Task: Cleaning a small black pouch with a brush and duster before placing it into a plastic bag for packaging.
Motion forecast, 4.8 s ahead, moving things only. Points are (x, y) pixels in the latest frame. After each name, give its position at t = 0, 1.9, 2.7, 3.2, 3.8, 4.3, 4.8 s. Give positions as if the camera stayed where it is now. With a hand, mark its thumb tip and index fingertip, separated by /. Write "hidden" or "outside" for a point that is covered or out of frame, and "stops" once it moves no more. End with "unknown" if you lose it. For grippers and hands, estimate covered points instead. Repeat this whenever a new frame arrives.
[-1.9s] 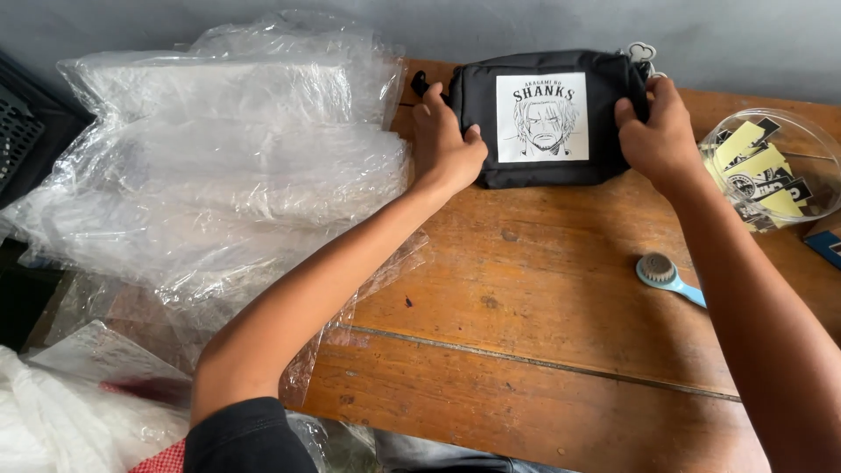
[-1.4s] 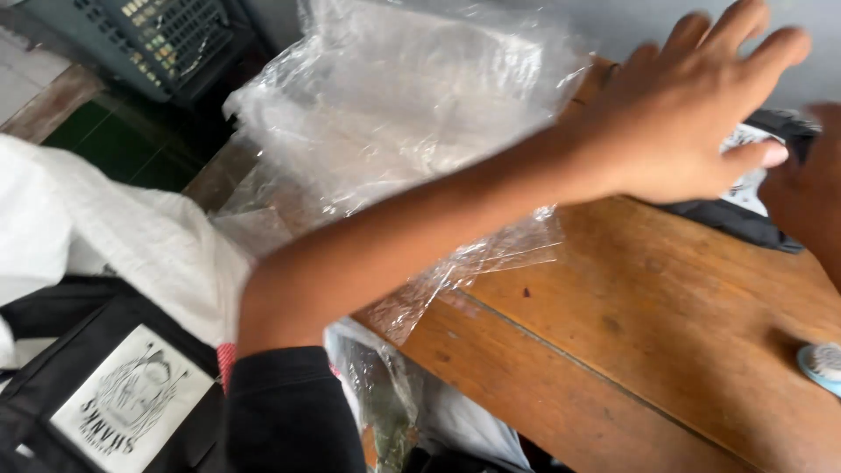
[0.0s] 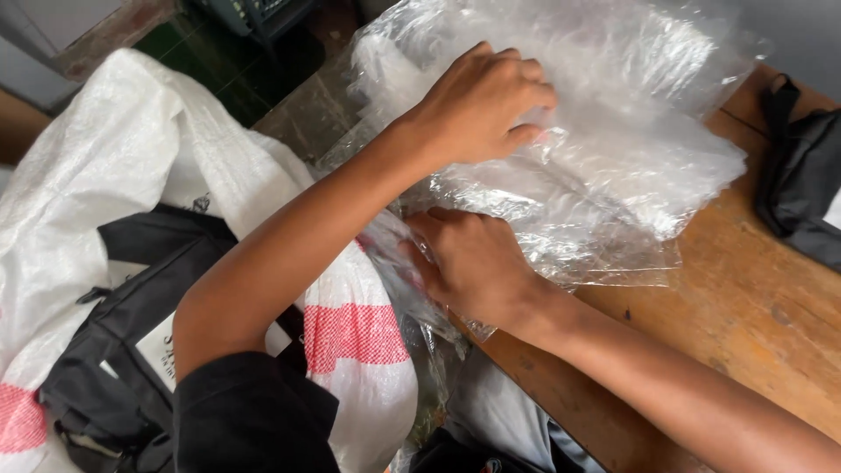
single clear plastic bag: (440, 269) (840, 469) (769, 437) (817, 459) (807, 432) stops
bundle of clear plastic bags: (565, 131) (453, 77) stops
left hand: (538, 133)/(543, 113) (750, 263)/(792, 211) outside outside outside outside (702, 416)/(801, 300)

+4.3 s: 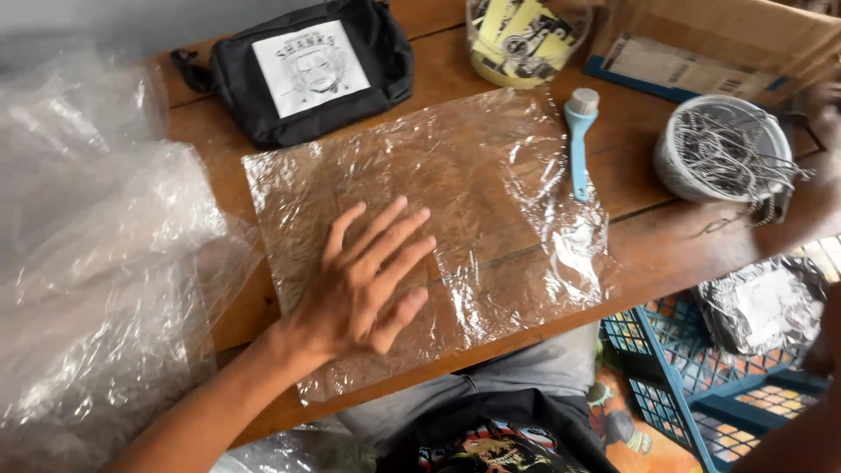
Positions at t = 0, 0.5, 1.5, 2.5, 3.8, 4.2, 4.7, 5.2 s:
small light blue brush: (580, 143) (580, 143) (580, 143) (580, 143) (598, 110) (621, 93) (618, 95) (613, 130)
brown feather duster: (704, 158) (596, 187) (562, 220) (462, 243) (449, 245) (449, 245) (449, 245) (436, 235)
left hand: (425, 297)/(435, 244) (357, 302)/(321, 175) (338, 337)/(322, 165) (382, 347)/(379, 191) (589, 121)/(560, 132) (615, 113)/(600, 125) (616, 105)/(599, 120) (396, 196)/(379, 189)

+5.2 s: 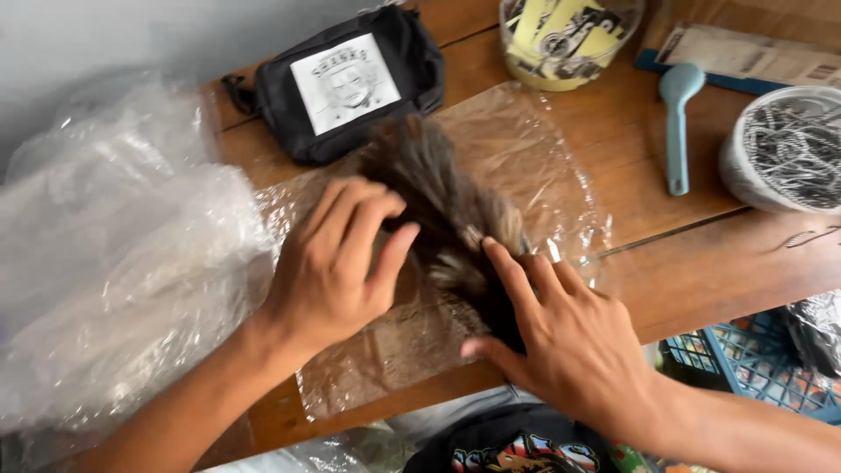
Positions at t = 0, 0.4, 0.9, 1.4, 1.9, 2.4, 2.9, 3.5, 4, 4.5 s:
single clear plastic bag: (434, 243) (434, 243) (434, 243) (434, 243) (434, 243) (434, 243) (434, 243) (434, 243) (494, 303) (477, 255)
brown feather duster: (467, 250) (508, 230) (407, 296) (591, 231) (377, 281) (589, 235) (462, 341) (699, 289) (692, 277) (682, 262)
left hand: (412, 226)/(398, 217) (363, 333)/(341, 255) (307, 304)/(307, 296) (315, 308)/(313, 263) (344, 331)/(312, 294) (347, 335)/(324, 261) (336, 319)/(323, 266) (388, 427)/(385, 298) (336, 376)/(368, 368) (331, 227)/(334, 229)
right hand: (461, 348)/(494, 239) (509, 291)/(509, 226) (434, 358)/(400, 295) (598, 297)/(593, 227) (412, 336)/(371, 271) (602, 289)/(590, 223) (496, 400)/(461, 333) (704, 361)/(718, 305) unknown

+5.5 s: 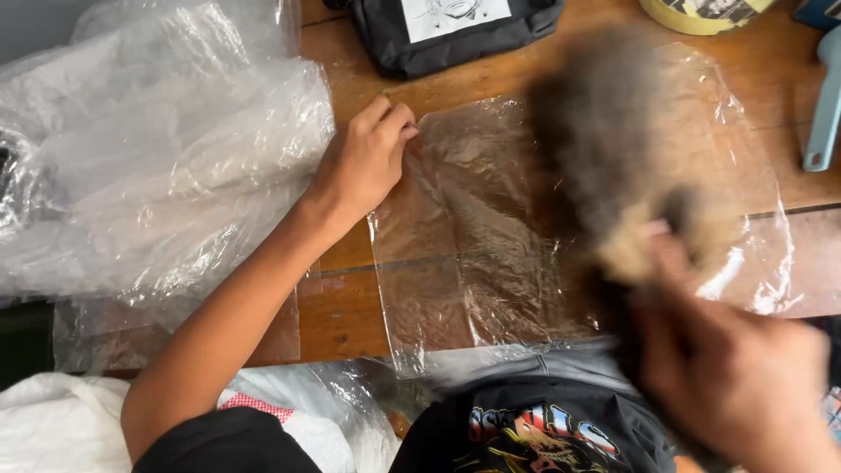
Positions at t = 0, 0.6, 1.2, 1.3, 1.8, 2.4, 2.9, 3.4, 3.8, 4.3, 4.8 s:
single clear plastic bag: (565, 223) (554, 168) (554, 168) (554, 168) (554, 168) (554, 168) (554, 168) (550, 166) (551, 229) (535, 195) (515, 198)
brown feather duster: (644, 236) (645, 207) outside outside outside outside outside hidden hidden hidden hidden
left hand: (407, 126)/(405, 137) (452, 112)/(445, 92) outside outside outside outside outside (691, 211)/(665, 139) (543, 314)/(573, 223) (513, 258)/(522, 202) (414, 128)/(385, 93)
right hand: (648, 302)/(652, 238) (659, 290)/(681, 212) outside outside outside outside outside outside (611, 150)/(575, 115) (514, 84)/(503, 50) (589, 193)/(623, 128)

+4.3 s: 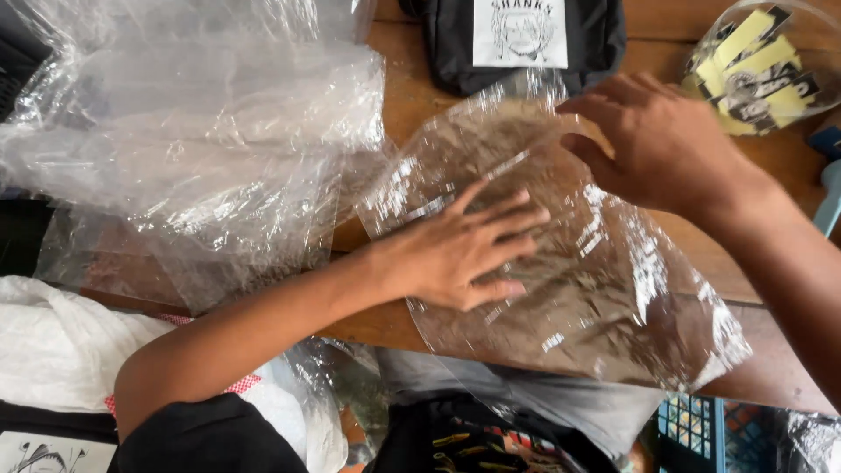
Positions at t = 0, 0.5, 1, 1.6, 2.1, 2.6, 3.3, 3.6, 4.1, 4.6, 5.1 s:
single clear plastic bag: (552, 243) (531, 241) (502, 206) (489, 202) (525, 197) (504, 200) (582, 226) (562, 248) (559, 264) (586, 262) (551, 245)
left hand: (522, 297)/(541, 247) (458, 151)/(440, 111) (401, 53)/(410, 44) (596, 333)/(576, 300) (623, 311)/(598, 297) (588, 278)/(570, 284) (675, 312)/(677, 333) (671, 359)/(687, 381) (674, 323)/(687, 336) (476, 79)/(446, 78) (374, 93)/(377, 105)
right hand: (565, 140)/(562, 106) (604, 255)/(648, 206) (652, 245)/(686, 200) (653, 262)/(707, 201) (683, 279)/(734, 215) (671, 302)/(701, 227) (489, 221)/(482, 148) (426, 204)/(438, 128) (443, 211)/(438, 145) (449, 229)/(446, 150) (449, 226)/(434, 125)

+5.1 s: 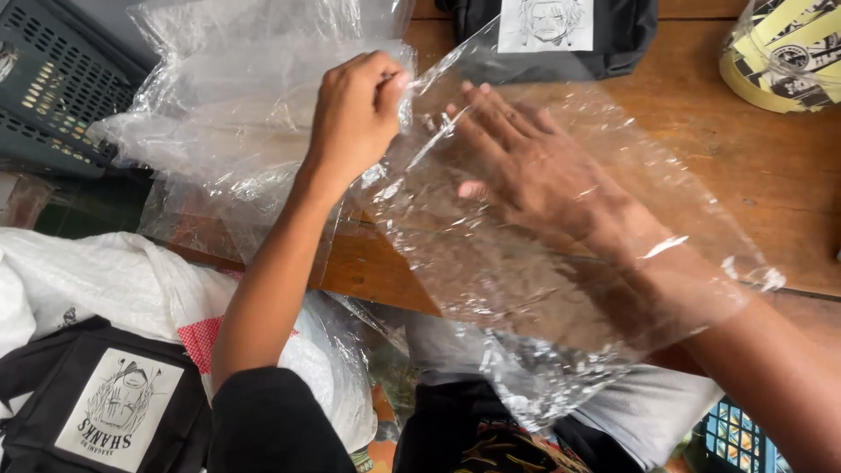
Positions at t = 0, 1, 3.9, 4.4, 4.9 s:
black pouch with white Shanks patch: (549, 26) (558, 16) outside (737, 35) outside
single clear plastic bag: (559, 217) (544, 243) stops
left hand: (400, 80)/(403, 91) (563, 53)/(551, 23) outside outside outside
right hand: (458, 194)/(449, 105) (478, 202)/(488, 194) unknown

